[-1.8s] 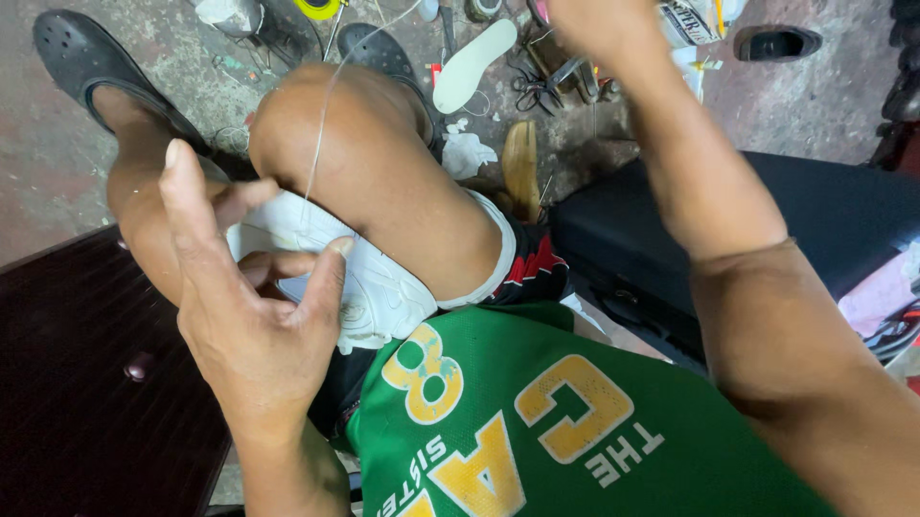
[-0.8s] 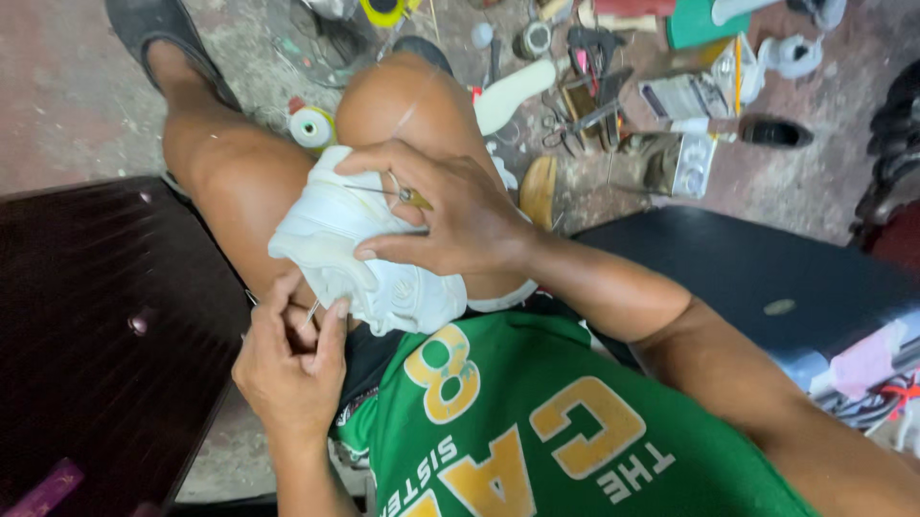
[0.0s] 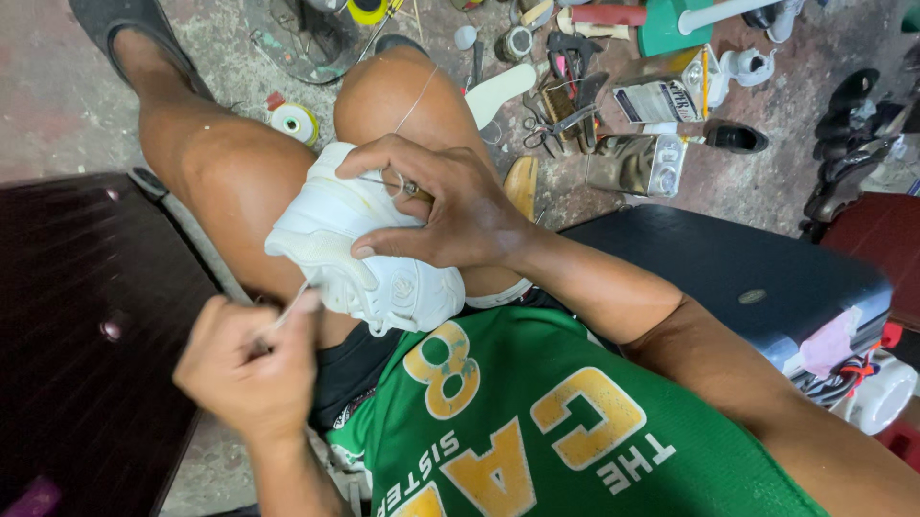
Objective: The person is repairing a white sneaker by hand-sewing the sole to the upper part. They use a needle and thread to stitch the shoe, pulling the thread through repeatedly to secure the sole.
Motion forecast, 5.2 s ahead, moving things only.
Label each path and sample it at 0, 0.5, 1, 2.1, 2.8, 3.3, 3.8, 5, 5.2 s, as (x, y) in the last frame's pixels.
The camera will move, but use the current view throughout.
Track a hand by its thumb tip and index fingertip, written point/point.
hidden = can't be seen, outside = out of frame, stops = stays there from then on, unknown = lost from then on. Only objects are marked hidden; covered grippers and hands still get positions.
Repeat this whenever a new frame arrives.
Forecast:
white sneaker: (359, 244) (358, 248) (353, 246) (356, 272) (388, 234) (395, 261) (401, 196) (368, 266) (364, 275)
wooden-handled stitching awl: (405, 187) (415, 184) (454, 189) (355, 193) hidden hidden hidden hidden hidden
white rag: (487, 167) (487, 167) (487, 167) (487, 167) (487, 167) (487, 167) (465, 163) (411, 219) (394, 253)
white sewing thread: (295, 304) (281, 277) (401, 117) (383, 104) (261, 281) (394, 165) (407, 156) hidden hidden
left hand: (298, 301)/(275, 337) (194, 322)/(175, 318) (311, 266)/(284, 293) (311, 286)/(314, 295) (240, 298)/(232, 292) (303, 238)/(238, 211) (301, 196)/(258, 179) (323, 243)/(320, 172) (324, 236)/(324, 165)
right hand: (361, 252)/(349, 172) (366, 245)/(356, 169) (455, 246)/(406, 126) (296, 192)/(327, 197) (430, 104)/(418, 121) (486, 129)/(482, 132) (466, 161)/(472, 158) (388, 216)/(393, 200) (384, 243)/(384, 213)

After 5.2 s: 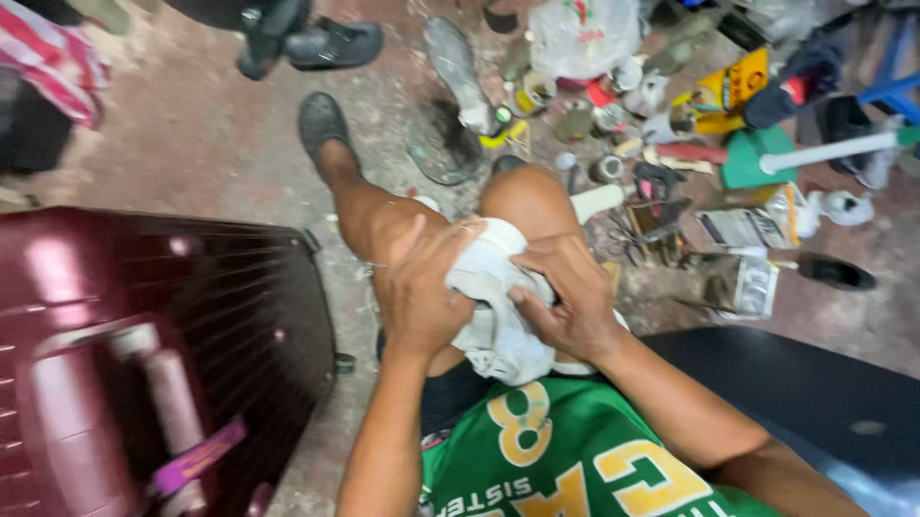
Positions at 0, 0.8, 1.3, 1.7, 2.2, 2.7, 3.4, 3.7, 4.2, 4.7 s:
wooden-handled stitching awl: hidden hidden hidden (499, 240) (495, 240) (493, 239) (518, 277) (481, 241) (488, 235) (481, 228)
white rag: (539, 280) (547, 273) (566, 269) (518, 257) (513, 253) (513, 252) (540, 290) (509, 255) (504, 246) (495, 244)
white sewing thread: hidden (370, 272) (457, 228) (455, 228) (454, 229) (452, 228) (449, 229) stops
left hand: (464, 275)/(479, 223) (465, 276)/(476, 229) (461, 270)/(472, 226) (467, 257)/(465, 226) (469, 254)/(466, 227) (465, 261)/(466, 226) stops
right hand: (511, 286)/(518, 262) (521, 271)/(518, 255) (539, 274)/(537, 258) (495, 252)/(503, 238) (495, 250)/(505, 236) (497, 251)/(506, 238) (521, 284)/(524, 270) (490, 255)/(491, 237) (489, 250)/(495, 236) (486, 246)/(494, 230)

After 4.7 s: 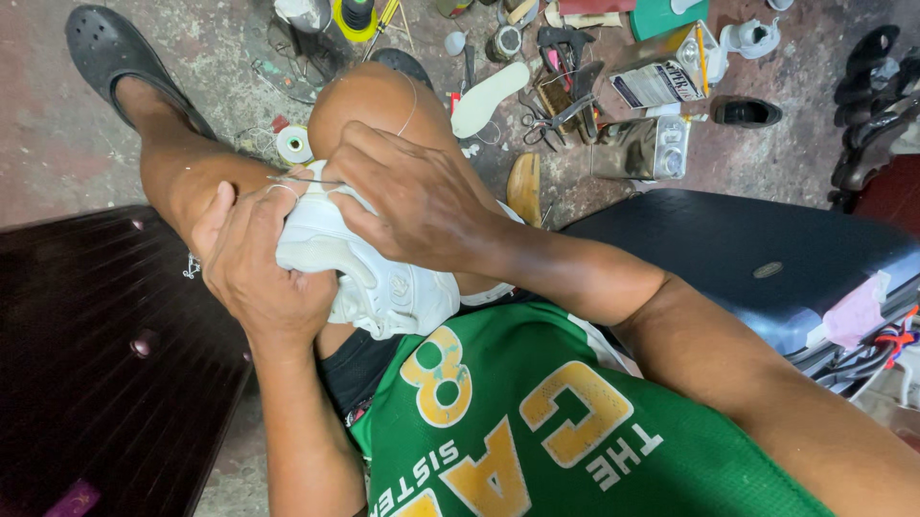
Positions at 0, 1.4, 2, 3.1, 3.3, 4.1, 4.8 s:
wooden-handled stitching awl: (328, 182) (312, 177) (287, 144) (462, 161) hidden hidden hidden
white rag: (352, 198) (343, 191) (310, 166) (410, 81) (458, 67) stops
white sewing thread: (282, 188) (282, 188) hidden (290, 233) (308, 234) (301, 216) (302, 213)
left hand: (318, 226)/(304, 186) (313, 227)/(300, 193) (311, 227)/(295, 188) (376, 270)/(318, 214) (377, 258)/(337, 213) (370, 233)/(331, 199) (357, 233)/(327, 207)
right hand: (343, 203)/(345, 182) (331, 195)/(336, 173) (306, 169)/(308, 150) (406, 198)/(400, 141) (370, 262)/(363, 180) (401, 254)/(383, 172) (384, 262)/(375, 169)

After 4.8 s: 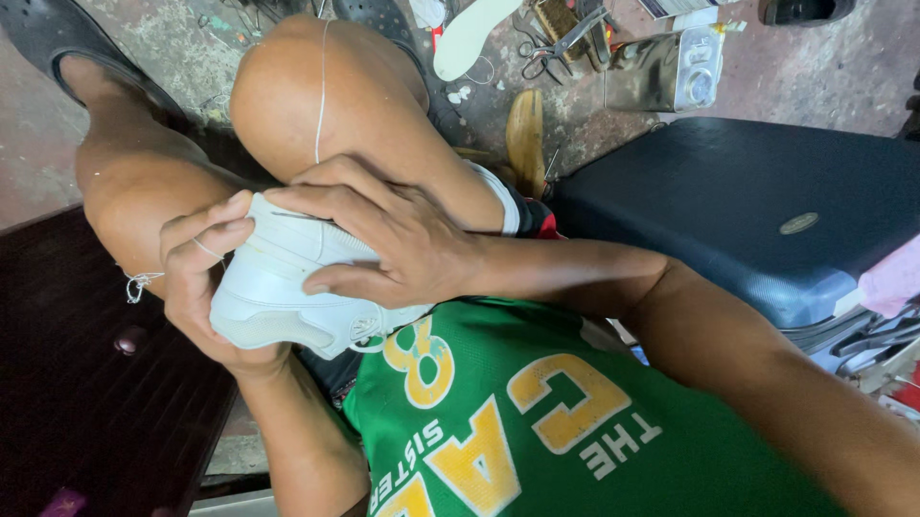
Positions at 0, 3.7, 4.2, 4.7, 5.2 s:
white sneaker: (305, 284) (344, 318) (344, 315) (317, 302) (318, 321)
small red sandpaper piece: hidden hidden (308, 118) (275, 121) (84, 60)
white sewing thread: (207, 248) (322, 219) (331, 220) (293, 207) (137, 363)
left hand: (274, 261)/(241, 231) outside/(99, 1) outside outside (272, 337)/(252, 275)
right hand: (310, 289)/(274, 191) (287, 108)/(286, 100) (300, 124)/(297, 119) (258, 131)/(254, 119) (67, 67)/(13, 45)

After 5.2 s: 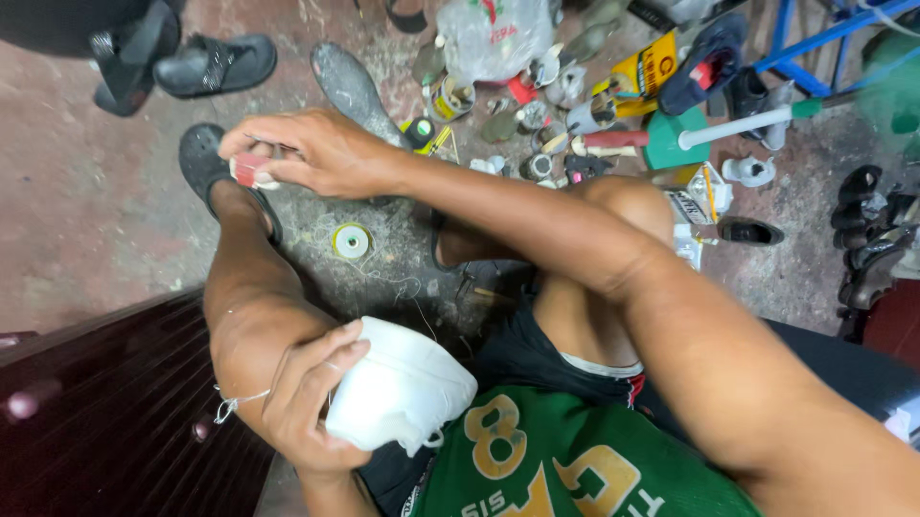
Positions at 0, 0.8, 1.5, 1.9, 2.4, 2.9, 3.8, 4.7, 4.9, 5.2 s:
white sneaker: (400, 388) (343, 448) (313, 482) (296, 467) (317, 452) (317, 456) (314, 461) (311, 455) stops
wooden-handled stitching awl: hidden (410, 305) (412, 348) (386, 347) (379, 338) (359, 358) hidden hidden hidden hidden
small red sandpaper piece: (252, 169) (369, 334) (372, 397) (343, 376) (337, 361) (335, 369) (332, 359) (333, 391) (304, 358) (311, 365)
white sewing thread: (247, 398) (247, 413) (247, 426) (230, 409) (245, 394) (241, 394) (231, 410) (227, 401) (236, 395) (240, 395)
left hand: (362, 394)/(354, 340) (295, 425)/(286, 372) (284, 464)/(266, 413) (265, 428)/(253, 390) (278, 437)/(268, 388) (279, 426)/(266, 391) (275, 407)/(259, 394) (267, 402)/(246, 405) (278, 403)/(256, 402) (283, 402)/(259, 399)
right hand: (263, 174)/(236, 155) (373, 346)/(383, 335) (380, 419)/(339, 402) (341, 398)/(340, 381) (342, 382)/(332, 368) (326, 385)/(319, 371) (334, 378)/(330, 361) (321, 398)/(301, 382) (300, 376)/(286, 356) (296, 381)/(282, 364)

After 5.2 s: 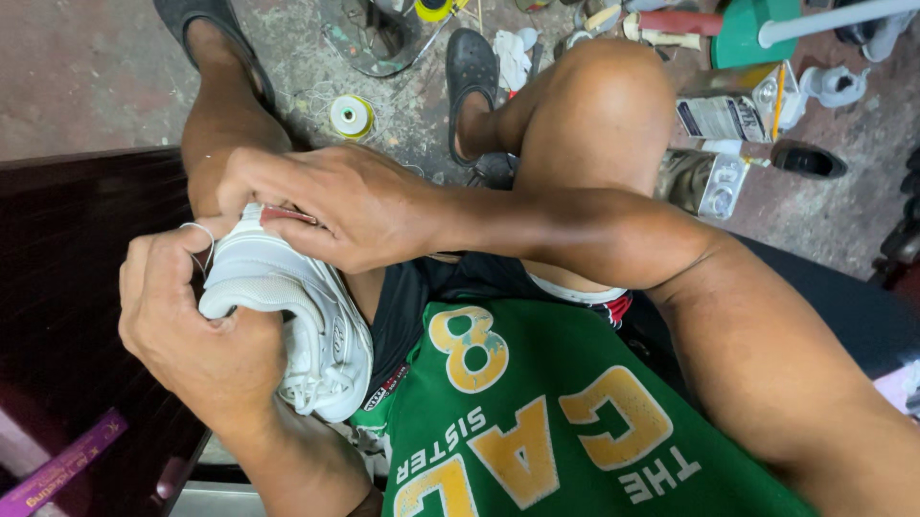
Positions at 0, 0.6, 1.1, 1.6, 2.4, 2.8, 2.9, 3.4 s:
white sneaker: (290, 313) (268, 318) (276, 337) (286, 321) (256, 342) (323, 333) (331, 328) (366, 273)
wooden-handled stitching awl: hidden hidden hidden hidden (556, 138) (621, 158) (618, 159) (614, 162)
small red sandpaper piece: (287, 217) (330, 294) (285, 256) (314, 249) (535, 44) (635, 71) (633, 92) (559, 171)
white sewing thread: (200, 234) (169, 246) (182, 257) (185, 245) (168, 282) (256, 260) (261, 255) (295, 205)
left hand: (251, 250)/(224, 244) (220, 263)/(198, 239) (228, 273)/(212, 242) (242, 246)/(221, 238) (224, 323)/(212, 251) (310, 330)/(295, 257) (313, 322)/(301, 250) (337, 240)/(330, 198)
right hand: (264, 229)/(244, 203) (307, 300)/(278, 265) (276, 270)/(250, 226) (298, 266)/(279, 234) (556, 67)/(549, 77) (670, 68)/(661, 65) (660, 101)/(647, 97) (620, 111)/(593, 110)

